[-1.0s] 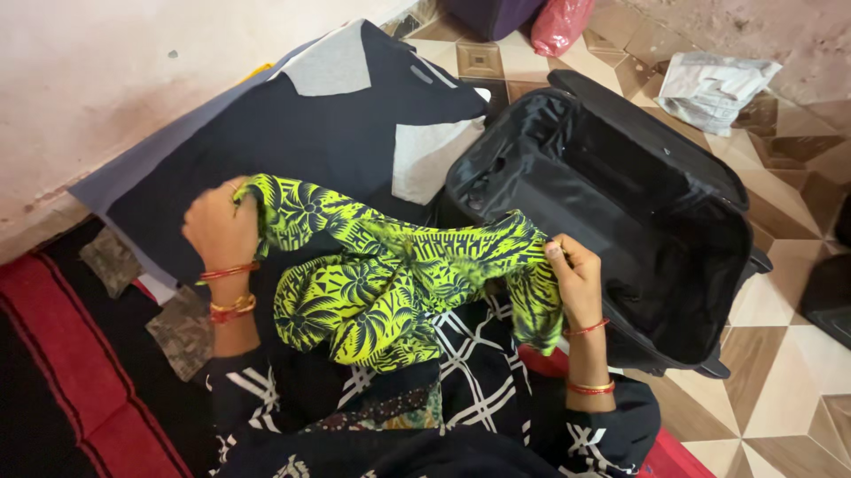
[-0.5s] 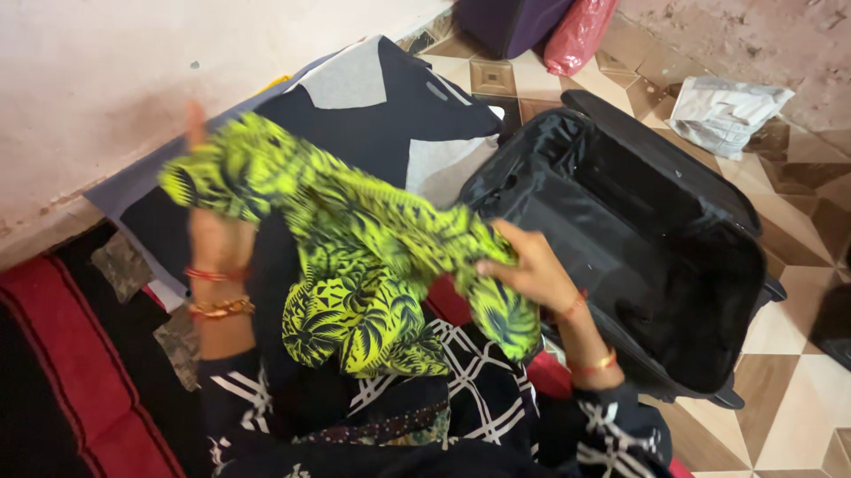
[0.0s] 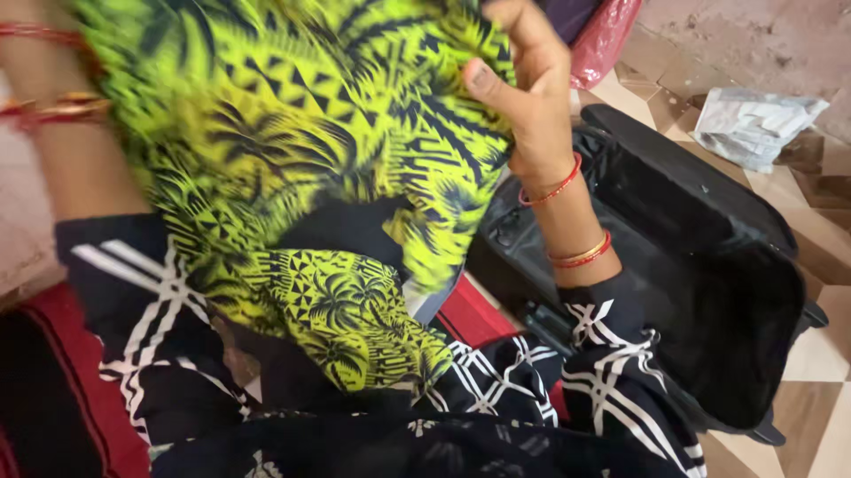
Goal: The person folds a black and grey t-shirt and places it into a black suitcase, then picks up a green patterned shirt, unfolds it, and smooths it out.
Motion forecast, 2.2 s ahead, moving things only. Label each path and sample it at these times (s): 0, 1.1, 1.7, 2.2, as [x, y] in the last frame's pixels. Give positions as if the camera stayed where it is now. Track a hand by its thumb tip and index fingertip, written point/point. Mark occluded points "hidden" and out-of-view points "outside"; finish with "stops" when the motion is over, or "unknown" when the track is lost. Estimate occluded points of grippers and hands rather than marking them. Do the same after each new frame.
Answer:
neon green shirt with black palm pattern: [312, 159] [408, 188] [389, 202] [372, 219]
left hand: outside [404, 107]/[390, 69] [295, 232]/[292, 227] [276, 266]/[290, 265]
right hand: [469, 69]/[479, 38] [519, 158]/[534, 144] [470, 202]/[475, 189] [370, 295]/[371, 281]

